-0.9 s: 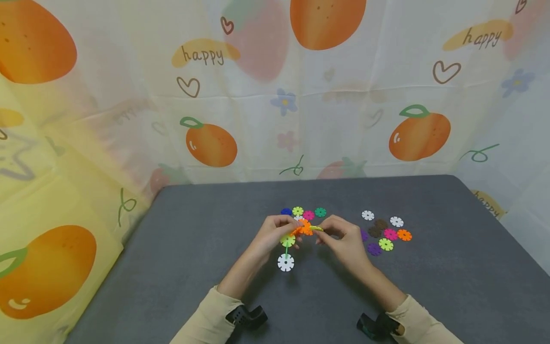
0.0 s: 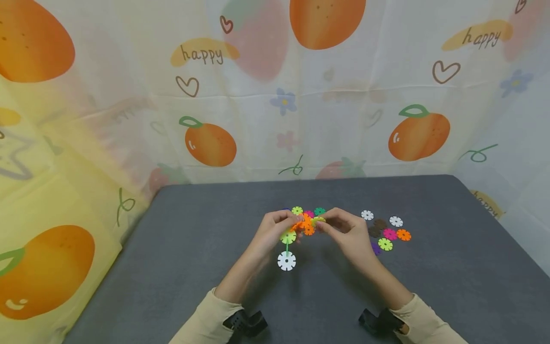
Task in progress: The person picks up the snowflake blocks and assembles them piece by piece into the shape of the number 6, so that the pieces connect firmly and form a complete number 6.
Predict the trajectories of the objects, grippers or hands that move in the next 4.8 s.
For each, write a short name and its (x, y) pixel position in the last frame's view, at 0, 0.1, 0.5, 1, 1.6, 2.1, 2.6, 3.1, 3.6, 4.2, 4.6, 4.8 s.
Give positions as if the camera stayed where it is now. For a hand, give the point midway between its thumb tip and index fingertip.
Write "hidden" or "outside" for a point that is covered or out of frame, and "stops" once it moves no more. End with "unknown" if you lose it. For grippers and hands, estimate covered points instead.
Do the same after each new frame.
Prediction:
multicolored snowflake block chain: (290, 239) (286, 238) (276, 231) (286, 239) (286, 242) (284, 238) (287, 240) (286, 243) (286, 244) stops
yellow-green snowflake block: (317, 220) (316, 221) (329, 210) (317, 222) (313, 225) (312, 223) (312, 224) (310, 225) (309, 226) stops
orange snowflake block: (309, 230) (309, 230) (309, 230) (309, 230) (309, 230) (309, 230) (309, 230) (309, 230) (309, 230) (310, 234) (317, 234) (320, 228)
left hand: (297, 221) (296, 222) (283, 216) (294, 222) (297, 225) (293, 221) (296, 224) (293, 221) (294, 225) stops
right hand: (311, 223) (311, 224) (323, 212) (313, 223) (309, 230) (311, 229) (310, 228) (311, 228) (304, 230) (306, 234) (314, 231) (317, 225)

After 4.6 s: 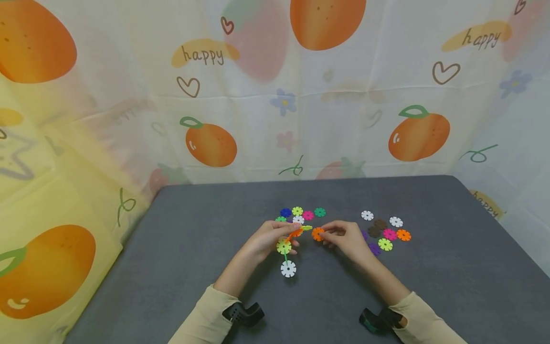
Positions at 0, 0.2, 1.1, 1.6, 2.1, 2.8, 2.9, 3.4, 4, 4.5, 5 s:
multicolored snowflake block chain: (284, 247) (284, 247) (283, 251) (284, 251) (288, 251) (283, 248) (283, 250) (282, 252) (284, 251) (280, 253) (277, 260)
yellow-green snowflake block: (306, 227) (306, 227) (307, 232) (309, 233) (311, 233) (304, 230) (303, 232) (301, 236) (304, 236) (300, 240) (296, 244)
orange snowflake block: (318, 234) (321, 228) (319, 230) (319, 233) (319, 233) (313, 230) (312, 233) (311, 236) (314, 235) (310, 241) (305, 244)
right hand: (315, 232) (318, 225) (314, 230) (313, 233) (312, 232) (309, 232) (309, 233) (309, 235) (310, 232) (314, 224) (315, 211)

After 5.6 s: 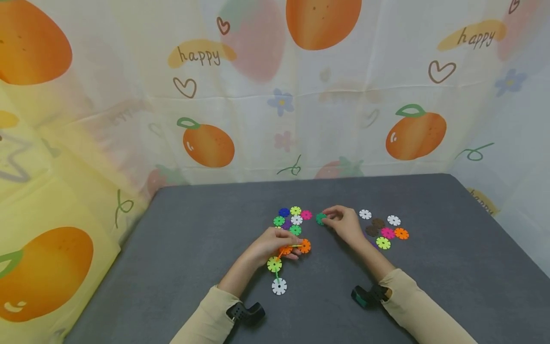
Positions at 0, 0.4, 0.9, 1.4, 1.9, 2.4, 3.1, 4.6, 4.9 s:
yellow-green snowflake block: (296, 246) (292, 237) (292, 235) (292, 240) (291, 239) (290, 239) (290, 239) (285, 242) (286, 243)
orange snowflake block: (304, 246) (301, 235) (300, 232) (301, 236) (300, 235) (298, 235) stops
dark green snowflake block: (321, 218) (318, 230) (311, 235) (310, 237) (309, 237) (308, 237) (307, 237) stops
pink snowflake block: (307, 215) (307, 215) (307, 215) (307, 215) (307, 215) (307, 215) (306, 214) (316, 233) (315, 235)
left hand: (296, 241) (293, 233) (293, 230) (298, 233) (296, 230) (292, 231) (291, 231) (292, 234) (292, 235)
right hand: (317, 217) (315, 229) (310, 238) (309, 241) (306, 238) (306, 233) (304, 216) (312, 231) (311, 232)

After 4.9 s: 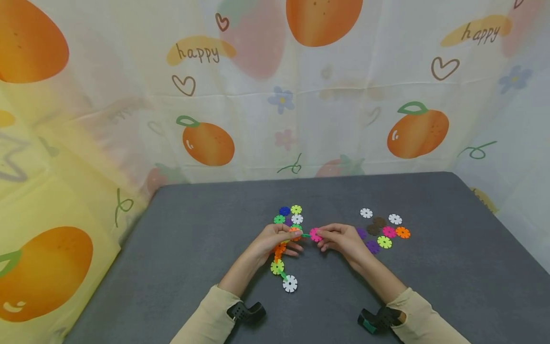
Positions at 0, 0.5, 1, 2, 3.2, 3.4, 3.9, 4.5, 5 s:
orange snowflake block: (295, 234) (293, 234) (295, 235) hidden (289, 241) stops
dark green snowflake block: (305, 234) (305, 234) (307, 235) hidden (297, 238) (295, 236) (293, 238) (292, 236) hidden
pink snowflake block: (315, 234) (314, 235) (313, 236) (308, 235) (305, 236) stops
white snowflake block: (297, 219) (297, 219) (297, 219) (297, 219) (300, 221) (305, 223) (317, 232) (313, 237) (312, 237)
right hand: (311, 231) (310, 233) (309, 233) (308, 225) (299, 220) (302, 220) (312, 229) (309, 238) (308, 240)

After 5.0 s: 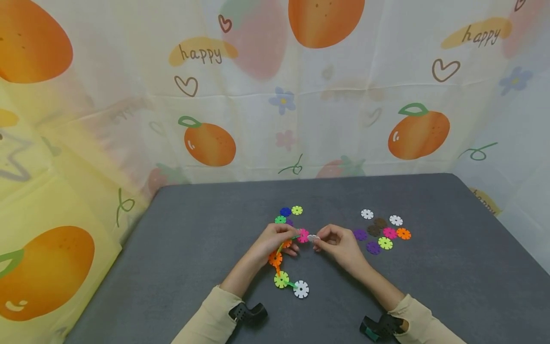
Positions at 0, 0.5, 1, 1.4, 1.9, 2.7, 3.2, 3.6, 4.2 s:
pink snowflake block: (302, 236) (304, 235) (304, 236) (304, 233) (295, 231) stops
white snowflake block: (313, 238) (313, 237) (313, 238) (312, 237) (304, 234) stops
light green snowflake block: hidden hidden hidden hidden hidden (303, 234) (314, 231) stops
right hand: (309, 240) (309, 241) (308, 242) (306, 239) (305, 228) (303, 232) (311, 228) (309, 231) (308, 232)

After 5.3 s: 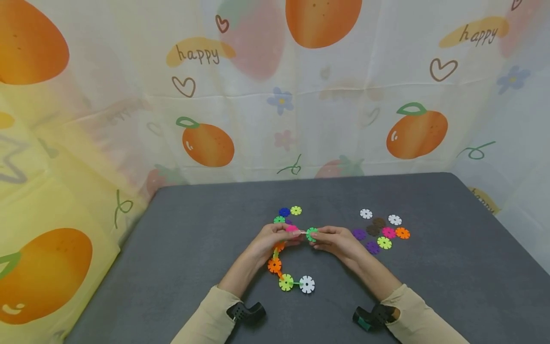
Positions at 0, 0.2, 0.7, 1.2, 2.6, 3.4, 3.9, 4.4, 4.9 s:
light green snowflake block: (311, 234) (312, 234) (311, 233) (315, 229) (314, 234) (317, 225) (315, 230) stops

